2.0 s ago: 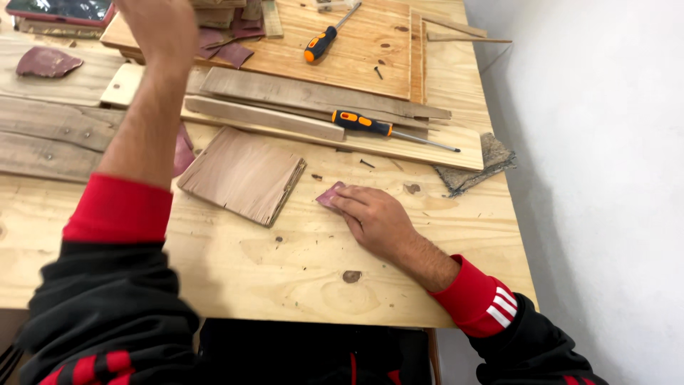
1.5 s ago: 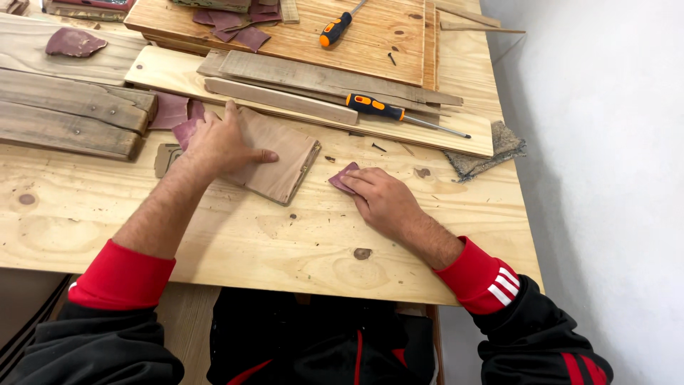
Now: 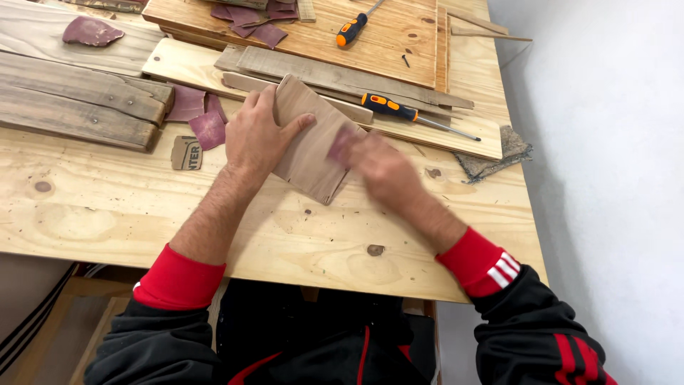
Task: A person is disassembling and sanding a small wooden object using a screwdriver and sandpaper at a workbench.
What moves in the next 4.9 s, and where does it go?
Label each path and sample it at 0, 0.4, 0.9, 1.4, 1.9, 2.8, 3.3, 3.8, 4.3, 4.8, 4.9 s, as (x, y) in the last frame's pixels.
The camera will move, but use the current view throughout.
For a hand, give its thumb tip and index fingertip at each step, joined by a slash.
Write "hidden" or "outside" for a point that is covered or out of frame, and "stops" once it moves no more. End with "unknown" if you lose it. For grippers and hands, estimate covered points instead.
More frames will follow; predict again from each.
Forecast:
square plywood panel: (310, 140) (313, 138) (315, 133) (306, 138) (316, 131) (302, 144) (315, 139) (320, 119) (333, 118) (337, 127) (330, 122)
small purple sandpaper square: (344, 147) (349, 129) (307, 175) (317, 131) (292, 162) (296, 112) (315, 86) (360, 92) (373, 88) (329, 129) (357, 111)
left hand: (313, 116)/(275, 89) (315, 118)/(275, 88) (277, 97)/(276, 82) (280, 98)/(282, 83) (281, 101)/(290, 84) (268, 90)/(295, 91) (306, 110)/(294, 95) (322, 133)/(310, 117) (324, 136)/(311, 123) (332, 146)/(309, 131) (324, 146)/(308, 126)
right hand: (347, 170)/(333, 166) (355, 154)/(336, 140) (331, 180)/(310, 172) (322, 162)/(306, 157) (313, 168)/(294, 158) (301, 147)/(285, 128) (327, 109)/(312, 87) (367, 113)/(358, 94) (380, 105)/(372, 87) (333, 135)/(323, 116) (348, 120)/(343, 103)

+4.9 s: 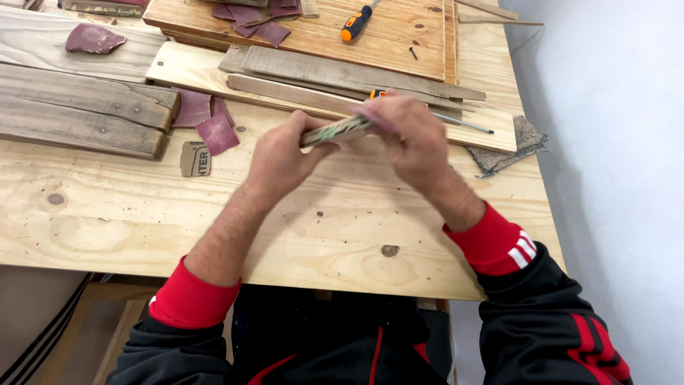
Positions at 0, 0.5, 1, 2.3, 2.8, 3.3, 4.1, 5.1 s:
square plywood panel: (346, 129) (342, 128) (344, 125) (352, 118) (359, 121) (354, 113) (346, 127) (331, 127)
small purple sandpaper square: (373, 117) (356, 104) (369, 96) (326, 144) (325, 149) (339, 134) (361, 110) (363, 118)
left hand: (338, 151)/(321, 131) (339, 140)/(327, 129) (335, 137)/(325, 129) (331, 134)/(325, 126) (334, 147)/(328, 141) (327, 138)/(315, 123) (337, 139)/(326, 132) (340, 139)/(333, 129)
right hand: (364, 126)/(359, 109) (353, 134)/(352, 110) (366, 122)/(363, 96) (336, 165)/(324, 139) (333, 166)/(323, 144) (390, 102)/(387, 85) (360, 131)/(352, 108) (360, 137)/(357, 108)

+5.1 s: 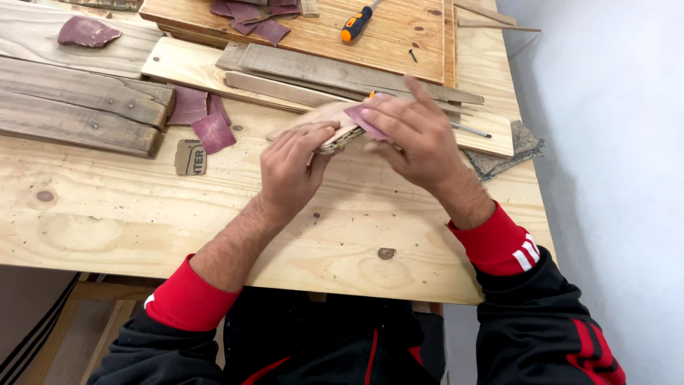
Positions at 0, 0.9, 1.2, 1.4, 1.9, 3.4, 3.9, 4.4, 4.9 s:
square plywood panel: (333, 126) (305, 103) (301, 107) (310, 112) (329, 133) (356, 159) (233, 15) hidden hidden
small purple sandpaper square: (367, 119) (308, 177) (333, 149) (337, 137) (360, 107) (375, 89) (389, 160) (373, 188) (369, 181)
left hand: (342, 139)/(336, 128) (237, 82)/(245, 73) (249, 83)/(252, 74) (259, 86)/(264, 74) (284, 104)/(291, 90) (321, 128)/(327, 110) (160, 30)/(175, 26) outside outside
right hand: (363, 137)/(361, 108) (312, 202)/(303, 169) (338, 163)/(329, 148) (337, 165)/(326, 149) (356, 135)/(352, 116) (372, 118)/(364, 97) (400, 171)/(396, 159) (379, 203)/(375, 188) (381, 216)/(376, 170)

